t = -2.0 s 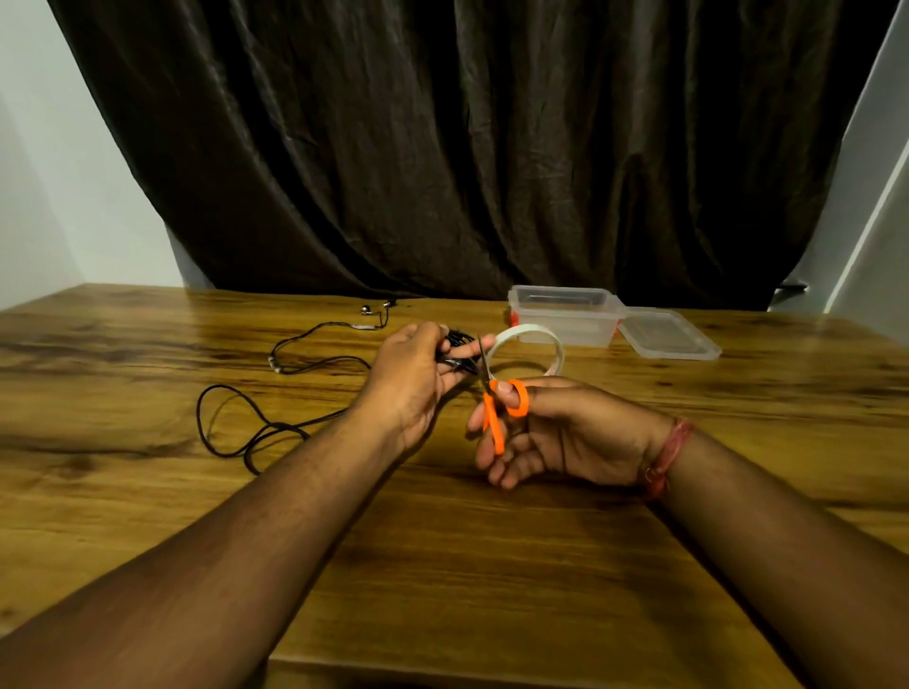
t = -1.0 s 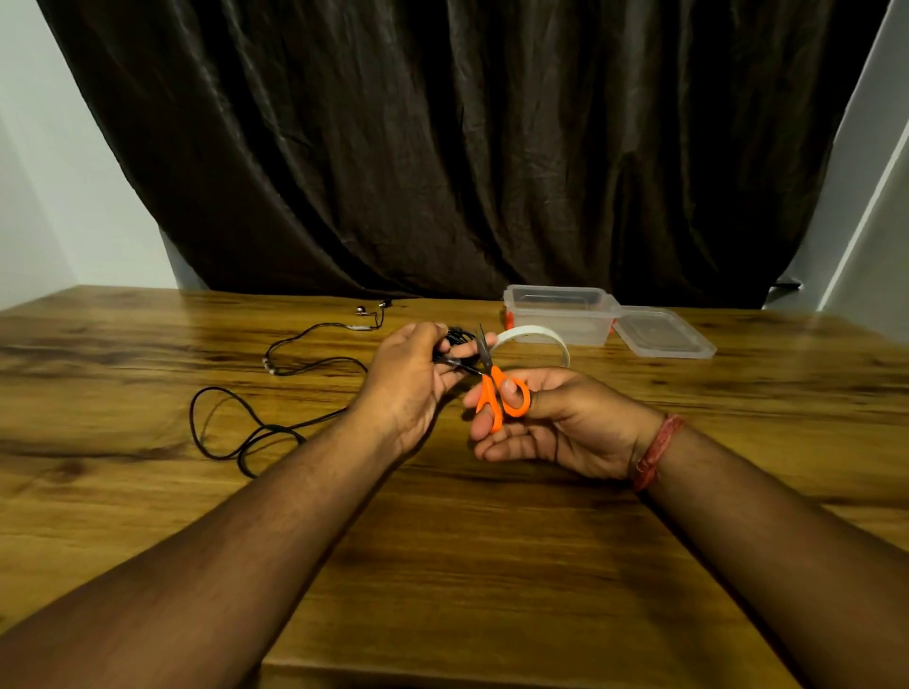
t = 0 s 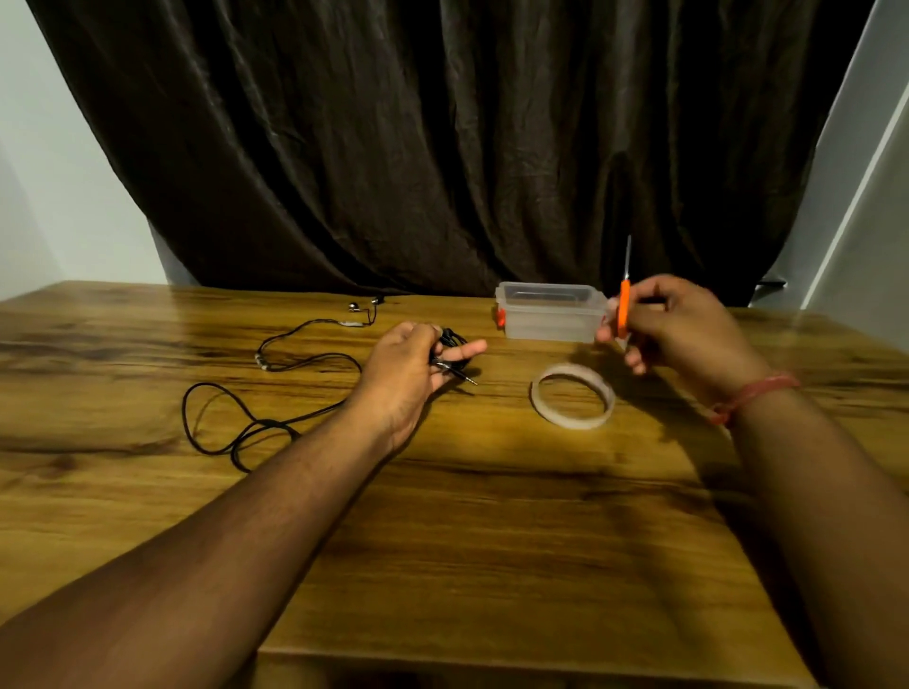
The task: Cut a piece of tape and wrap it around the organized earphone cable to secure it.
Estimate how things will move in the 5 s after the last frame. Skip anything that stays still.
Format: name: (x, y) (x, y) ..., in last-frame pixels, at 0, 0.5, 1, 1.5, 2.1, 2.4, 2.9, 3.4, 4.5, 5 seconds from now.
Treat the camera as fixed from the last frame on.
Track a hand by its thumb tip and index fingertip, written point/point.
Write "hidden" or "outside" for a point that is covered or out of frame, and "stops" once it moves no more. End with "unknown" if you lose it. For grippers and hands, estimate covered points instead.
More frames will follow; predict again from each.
orange-handled scissors: (625, 294) (666, 388) stops
black earphone cable: (449, 354) (452, 358) (465, 363) (485, 393) (488, 379) (495, 390) (499, 385) (488, 384) (478, 375) (497, 366)
left hand: (434, 329)/(443, 334) (436, 331)/(450, 336) (446, 332)/(464, 341) (490, 355)/(494, 369) (475, 346)/(489, 357) (481, 351)/(507, 361) (486, 353)/(495, 340) (479, 347)/(488, 348) (482, 340)/(486, 341) (482, 333)/(488, 329)
right hand: (608, 313)/(611, 313) (662, 390)/(674, 388) (615, 326)/(620, 322) (493, 373)/(491, 372) (513, 353)/(512, 353) (532, 322)/(537, 328) (514, 332)/(515, 334) (510, 344)/(505, 340) (485, 366)/(480, 345) (499, 363)/(494, 335)

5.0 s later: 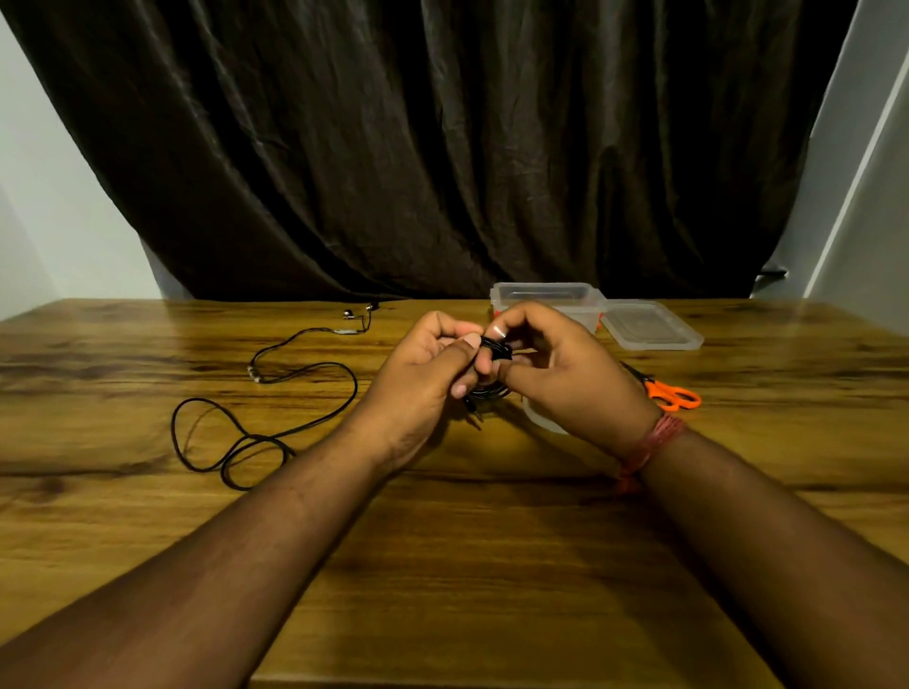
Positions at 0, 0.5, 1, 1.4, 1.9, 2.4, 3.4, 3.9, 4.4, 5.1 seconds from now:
black earphone cable: (490, 371) (500, 374) (498, 378) (497, 382) (498, 390) (489, 395) (498, 359) (505, 362) (508, 364) (507, 369)
left hand: (474, 337)/(479, 333) (480, 351)/(490, 352) (494, 360)/(488, 364) (497, 357)/(490, 365) (497, 358)/(496, 365) (485, 359)/(483, 356) (480, 336)/(478, 334) (488, 342)/(491, 341) (493, 343)/(500, 349) (494, 350)/(503, 357)
right hand: (493, 367)/(486, 340) (505, 364)/(495, 349) (504, 363)/(495, 348) (504, 365)/(496, 351) (499, 353)/(497, 351) (491, 350)/(488, 349) (500, 362)/(496, 329) (480, 371)/(488, 345) (491, 372)/(498, 366) (497, 364)/(499, 341)

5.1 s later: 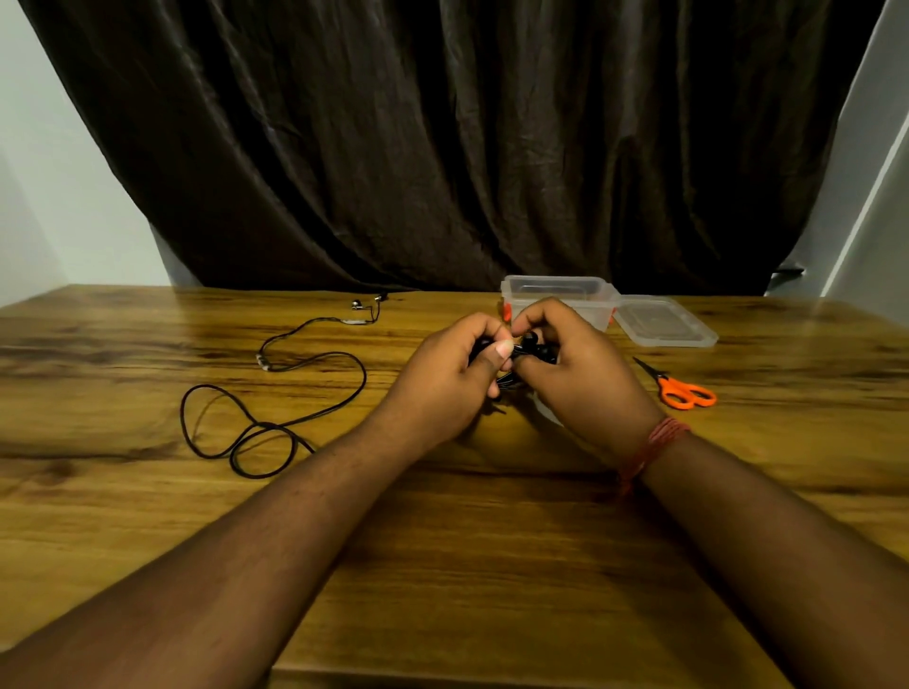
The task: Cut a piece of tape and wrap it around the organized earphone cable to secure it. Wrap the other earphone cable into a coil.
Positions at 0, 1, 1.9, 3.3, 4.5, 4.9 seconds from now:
black earphone cable: (520, 362) (514, 370) (498, 390) (487, 423) (448, 424) (448, 424)
black earphones with silver earbuds: (276, 386) (276, 386) (276, 386) (276, 386) (354, 371) (287, 363)
left hand: (507, 343)/(516, 350) (514, 340)/(507, 348) (501, 344)/(503, 339) (461, 409)/(474, 386) (325, 340)/(327, 319) (401, 354)/(398, 307)
right hand: (509, 357)/(512, 334) (524, 331)/(536, 300) (511, 361)/(515, 333) (512, 384)/(505, 363) (424, 339)/(418, 333) (407, 346)/(393, 340)

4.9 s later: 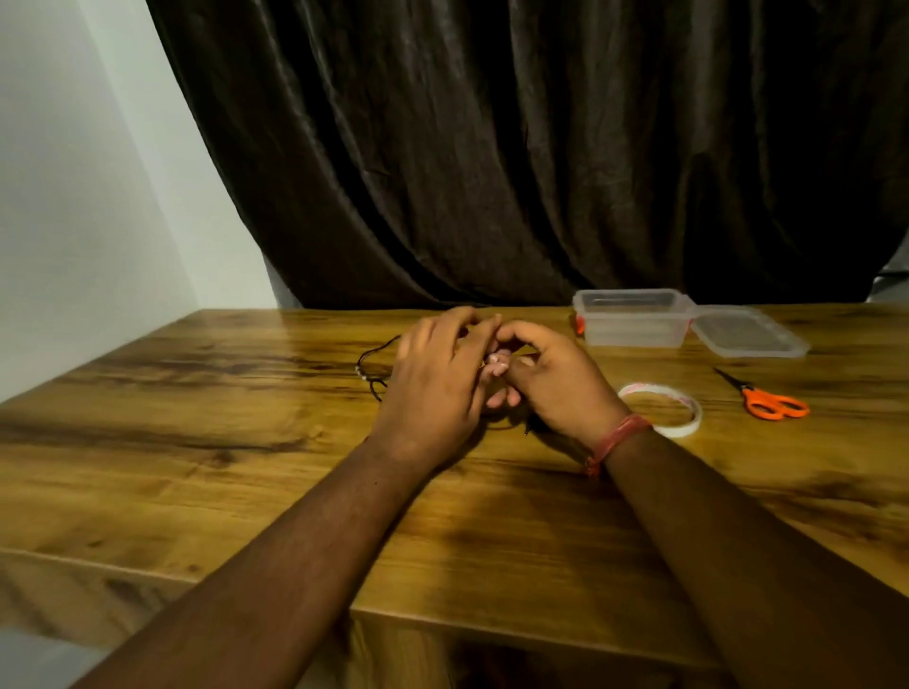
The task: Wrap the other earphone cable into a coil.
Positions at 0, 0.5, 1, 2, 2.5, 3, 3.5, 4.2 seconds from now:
black earphones with silver earbuds: (386, 372) (483, 359) (499, 352) (489, 363) (486, 362) (450, 341) (472, 377) (457, 342)
left hand: (493, 364)/(489, 322) (466, 357)/(468, 356) (490, 357)/(509, 369) (477, 354)/(497, 367) (463, 338)/(478, 349) (420, 314)/(439, 305) (470, 356)/(491, 371) (431, 320)/(452, 310)
right hand: (497, 357)/(486, 352) (502, 357)/(497, 354) (509, 338)/(497, 341) (493, 353)/(490, 359) (493, 344)/(484, 347) (458, 396)/(451, 405) (486, 362)/(482, 362) (460, 393)/(446, 399)

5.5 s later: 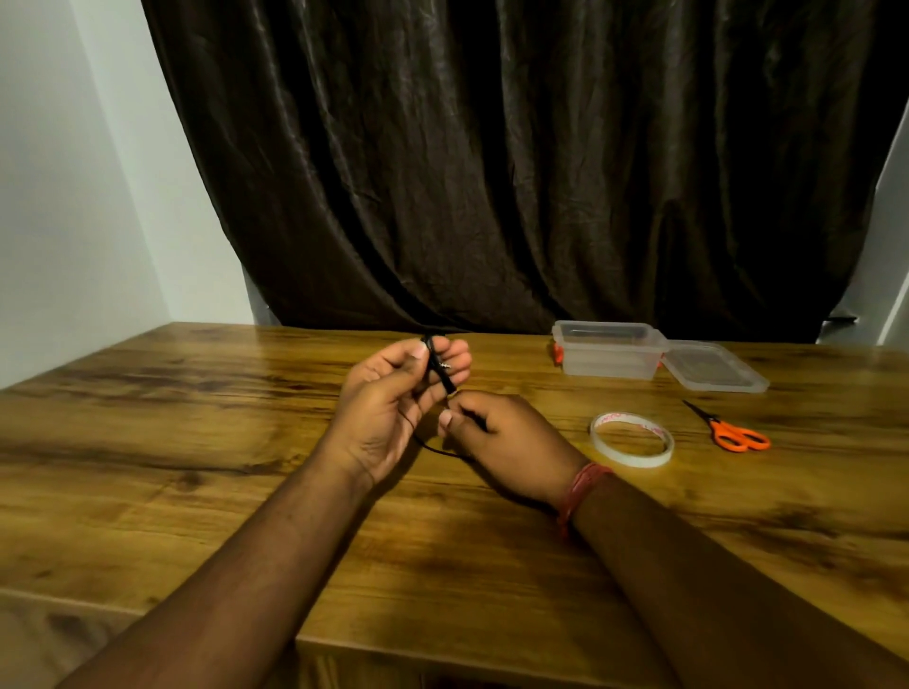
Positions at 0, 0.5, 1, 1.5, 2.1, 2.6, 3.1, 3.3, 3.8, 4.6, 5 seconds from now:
black earphones with silver earbuds: (440, 369) (455, 402) (455, 387) (449, 380) (453, 391) (428, 365) (449, 410) (448, 415) (424, 362) (447, 421) (457, 407)
left hand: (428, 351)/(448, 344) (449, 391)/(463, 415) (446, 371)/(470, 370) (441, 366)/(462, 369) (439, 369)/(464, 379) (415, 342)/(434, 336) (448, 385)/(465, 409) (454, 386)/(471, 407) (406, 342)/(431, 335) (452, 393)/(475, 406) (457, 376)/(462, 394)
right hand: (442, 414)/(451, 433) (462, 404)/(462, 408) (469, 392)/(447, 396) (443, 416)/(453, 425) (474, 374)/(459, 383) (436, 423)/(441, 441) (461, 400)/(457, 397) (476, 380)/(467, 383) (448, 403)/(434, 404) (461, 397)/(459, 396) (477, 375)/(467, 375)

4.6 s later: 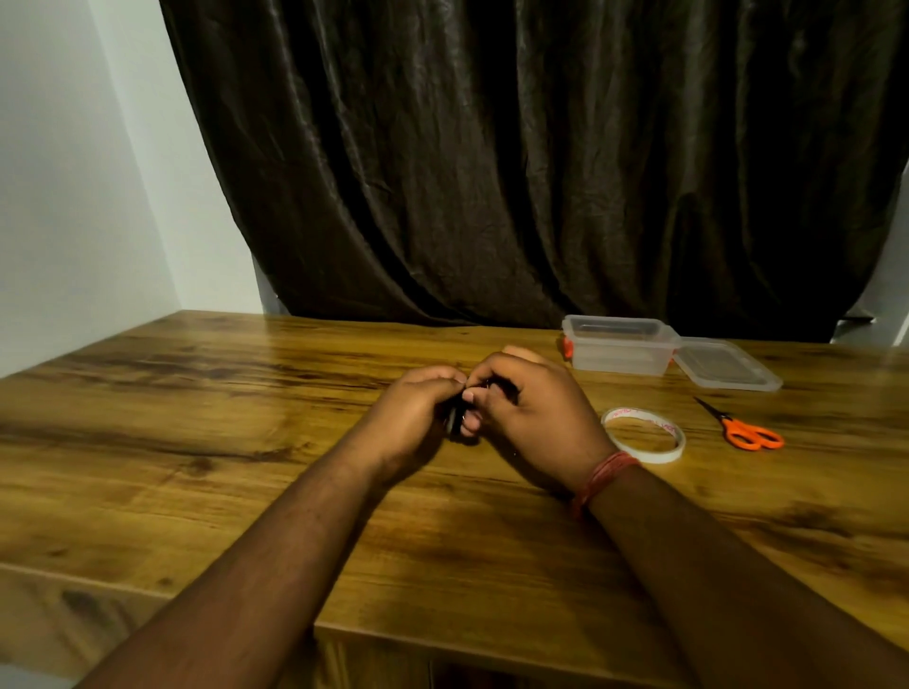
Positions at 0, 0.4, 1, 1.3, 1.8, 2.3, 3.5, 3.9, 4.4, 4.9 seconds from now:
black earphones with silver earbuds: (457, 412) (468, 399) (463, 385) (466, 389) (473, 405) (470, 427) (484, 409) stops
left hand: (463, 385)/(486, 398) (468, 367)/(473, 385) (448, 354)/(459, 366) (452, 357)/(465, 376) (467, 363)/(480, 396) (476, 388)/(476, 421) (467, 384)/(489, 389) (452, 353)/(492, 372) (464, 381)/(492, 374) (467, 390)/(493, 384)
right hand: (472, 388)/(470, 387) (489, 367)/(478, 367) (485, 365)/(474, 358) (479, 375)/(471, 358) (482, 390)/(476, 373) (476, 401)/(474, 393) (496, 376)/(496, 368) stops

